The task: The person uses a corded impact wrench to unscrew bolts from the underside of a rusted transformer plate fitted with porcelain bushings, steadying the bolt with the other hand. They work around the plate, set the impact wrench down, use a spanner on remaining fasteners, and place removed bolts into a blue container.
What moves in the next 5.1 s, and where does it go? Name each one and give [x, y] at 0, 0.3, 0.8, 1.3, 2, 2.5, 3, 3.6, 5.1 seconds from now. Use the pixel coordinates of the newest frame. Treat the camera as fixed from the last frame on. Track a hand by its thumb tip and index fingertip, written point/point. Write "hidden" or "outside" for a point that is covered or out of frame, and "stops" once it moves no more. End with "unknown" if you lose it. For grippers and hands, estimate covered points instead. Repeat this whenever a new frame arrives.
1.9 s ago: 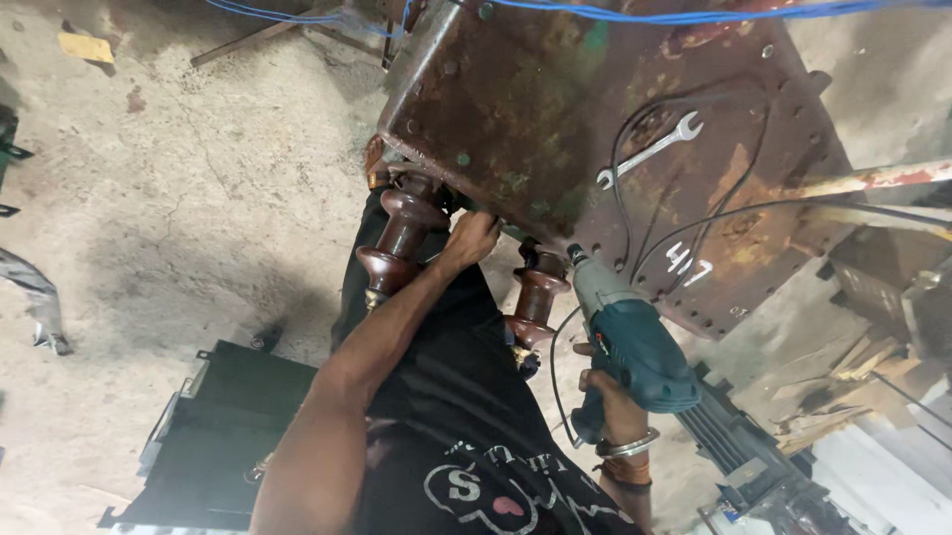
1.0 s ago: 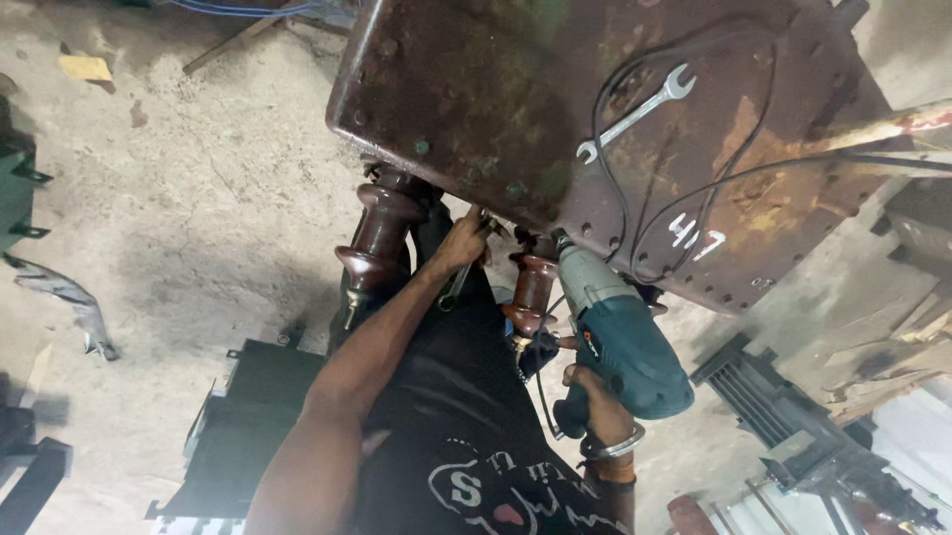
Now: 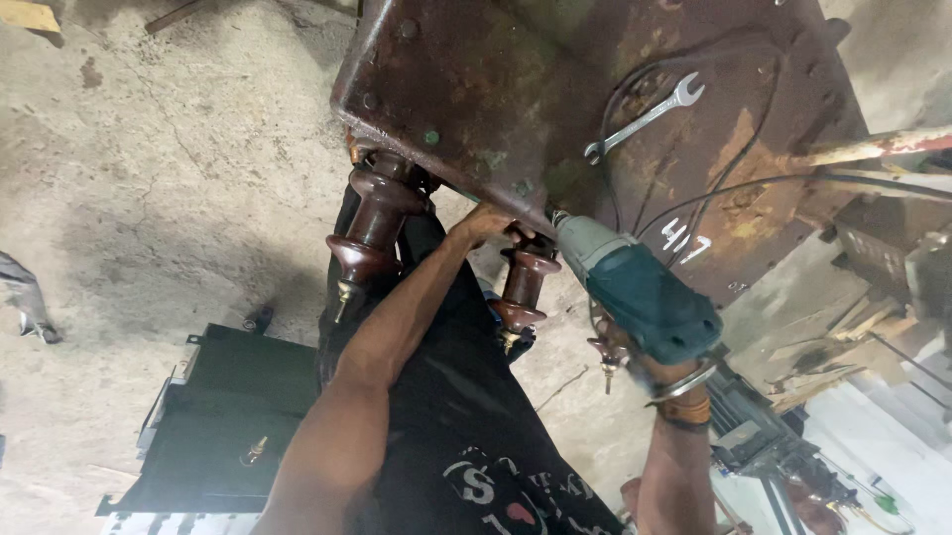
teal and silver corded impact wrench: [635, 288] [633, 298] [629, 302] [644, 295] [651, 320] [661, 315] [663, 315] [643, 322] [745, 389]
silver double-ended ring spanner: [483, 241] [490, 243] [483, 243] [476, 242] [509, 262] [513, 266] [516, 256] [509, 260] [540, 263]
left hand: [536, 211]/[543, 215] [529, 227]/[544, 223] [528, 220]/[534, 227] [517, 223]/[525, 225] [555, 248]/[569, 234] [560, 228]/[561, 232] [553, 243]/[562, 240] [560, 233]/[561, 242] [561, 227]/[565, 197]
right hand: [609, 321]/[608, 289] [590, 334]/[591, 310] [607, 325]/[604, 304] [612, 331]/[605, 310] [609, 350]/[605, 320] [640, 304]/[636, 275] [640, 325]/[639, 297] [636, 333]/[633, 303] [763, 402]/[781, 382]

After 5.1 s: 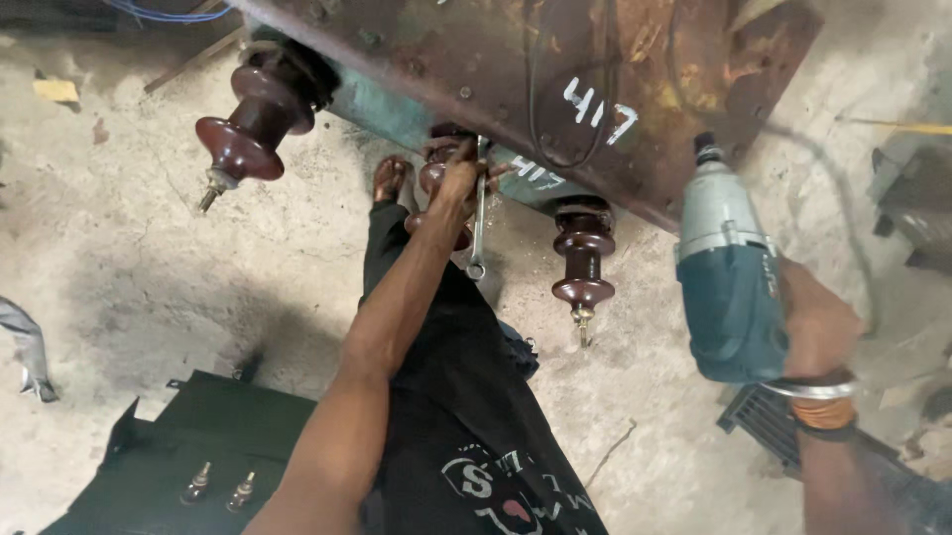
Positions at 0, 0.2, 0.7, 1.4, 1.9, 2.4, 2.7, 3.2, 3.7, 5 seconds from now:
teal and silver corded impact wrench: [729, 275] [670, 242] [630, 144] [623, 126] [622, 112] [626, 126] [616, 137] [683, 167] [650, 182] [714, 209]
silver double-ended ring spanner: [479, 208] [486, 208] [510, 207] [513, 184] [511, 198] [517, 188] [511, 186] [524, 198] [522, 198] [536, 213]
left hand: [489, 160]/[488, 129] [500, 145]/[501, 119] [512, 153]/[509, 127] [522, 136]/[526, 128] [522, 145]/[525, 128] [525, 151]/[529, 142] [521, 152]/[525, 139] [540, 172]/[548, 166] [543, 167]/[548, 160] [555, 182]/[548, 189]
right hand: [757, 285]/[769, 250] [689, 260]/[697, 227] [620, 209]/[612, 173] [632, 147]/[617, 115] [626, 163]/[606, 138] [655, 138]/[631, 124] [645, 146]/[620, 133] [670, 216]/[658, 190] [639, 232]/[625, 206] [689, 268]/[679, 254]

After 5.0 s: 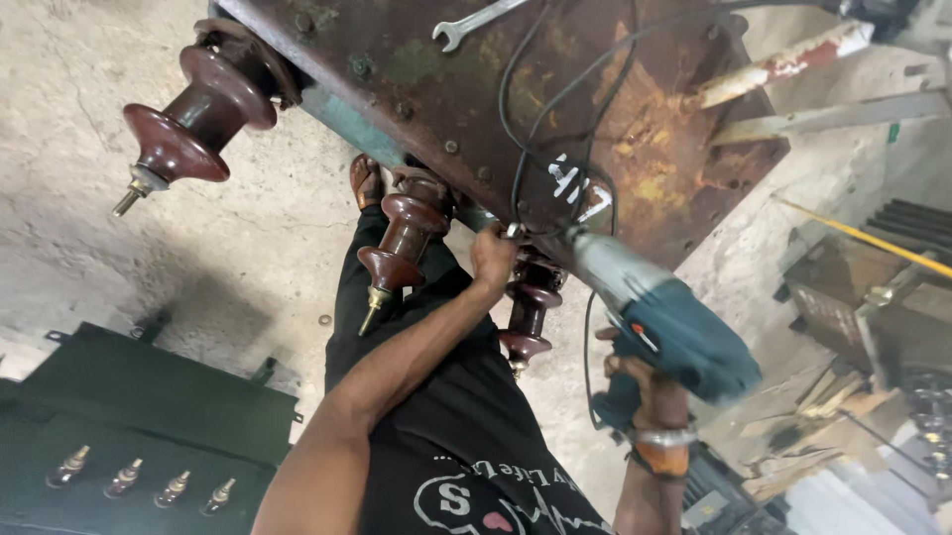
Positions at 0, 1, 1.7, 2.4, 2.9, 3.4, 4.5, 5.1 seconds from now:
teal and silver corded impact wrench: [659, 314] [711, 382] [692, 341] [676, 307] [608, 299] [582, 276] [623, 263] [634, 269]
silver double-ended ring spanner: [495, 253] [478, 277] [354, 214] [480, 250] [474, 187] [447, 282] [486, 256] [495, 242]
left hand: [521, 228]/[513, 230] [547, 222]/[537, 237] [350, 140]/[383, 163] [526, 213]/[519, 204] [536, 116]/[529, 111] [471, 235]/[477, 219] [520, 219]/[528, 213] [521, 230]/[527, 218]
right hand: [625, 362]/[620, 346] [661, 401]/[675, 387] [841, 410]/[861, 390] [708, 332]/[721, 316] [625, 311]/[643, 296] [567, 311]/[570, 289] [586, 309]/[587, 289] [621, 316]/[616, 280]

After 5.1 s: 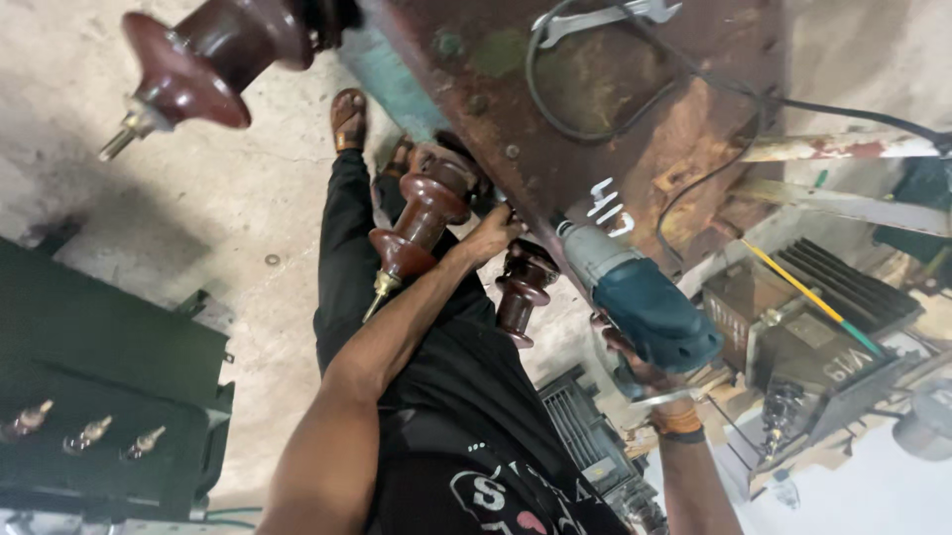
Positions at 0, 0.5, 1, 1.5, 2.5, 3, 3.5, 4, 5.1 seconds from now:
teal and silver corded impact wrench: [638, 296] [624, 300] [636, 335] [620, 334] [632, 330] [624, 328] [635, 357] [621, 369] [611, 358]
silver double-ended ring spanner: [497, 232] [494, 235] [492, 237] [490, 240] hidden hidden hidden hidden [488, 262]
left hand: [526, 226]/[534, 215] [525, 224]/[532, 221] [513, 223]/[525, 214] [525, 227]/[529, 229] [528, 237]/[530, 234] [524, 235]/[527, 237] [505, 232]/[521, 233] [494, 223]/[485, 215] [519, 262]/[527, 261]
right hand: [618, 338]/[618, 301] [615, 334]/[613, 304] [614, 364]/[613, 339] [583, 365]/[581, 350] [605, 353]/[606, 344] [606, 356]/[606, 333] [592, 384]/[597, 358] [581, 394]/[586, 371] [571, 376]/[572, 364]

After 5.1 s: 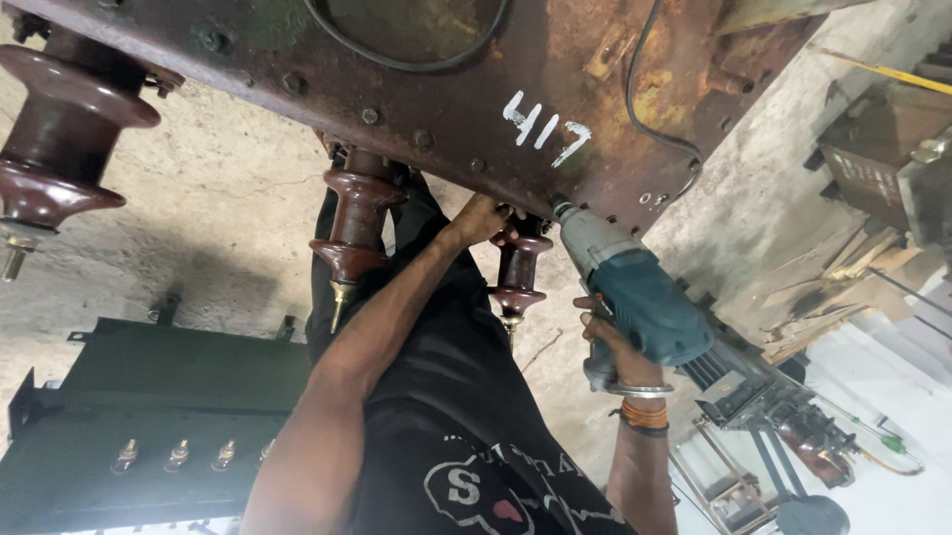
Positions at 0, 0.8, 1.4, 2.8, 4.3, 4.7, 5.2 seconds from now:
teal and silver corded impact wrench: [632, 288] [642, 290] [641, 294] [646, 283] [607, 299] [672, 300] [740, 271]
silver double-ended ring spanner: [476, 223] [461, 222] hidden hidden [458, 325] [529, 243] [558, 228]
left hand: [509, 211]/[519, 207] [529, 199]/[535, 201] [534, 205]/[539, 202] [520, 221]/[528, 217] [480, 285]/[480, 249] [529, 206]/[527, 179] [556, 181]/[549, 154]
right hand: [589, 321]/[590, 307] [635, 310]/[634, 293] [592, 320]/[594, 305] [628, 306]/[630, 282] [608, 317]/[618, 306] [683, 318]/[696, 306] [709, 293]/[718, 278]

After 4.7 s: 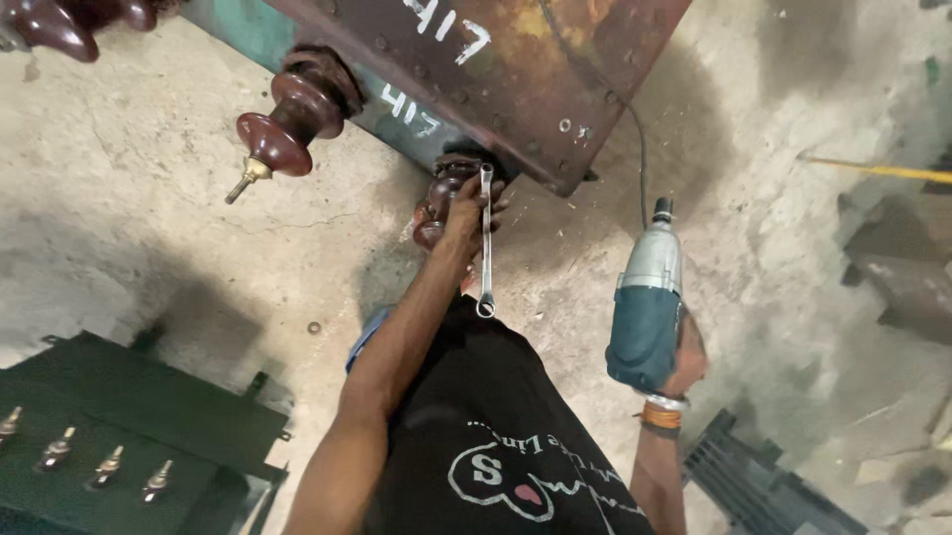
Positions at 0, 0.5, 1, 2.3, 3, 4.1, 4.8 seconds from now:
teal and silver corded impact wrench: [647, 305] [723, 273] [701, 118] [632, 68] [616, 64] [636, 77] [669, 108]
silver double-ended ring spanner: [486, 241] [515, 224] [514, 206] [525, 171] [528, 175] [531, 200] [533, 222]
left hand: [483, 194]/[483, 173] [509, 171]/[503, 149] [501, 163]/[494, 136] [505, 120]/[519, 118] [522, 140]/[524, 126] [536, 146]/[539, 147] [536, 171]/[537, 151]
right hand: [663, 327]/[676, 311] [693, 304]/[702, 286] [705, 177]/[697, 154] [648, 121]/[629, 100] [636, 118]/[622, 106] [650, 118]/[628, 108] [687, 164]/[658, 145]

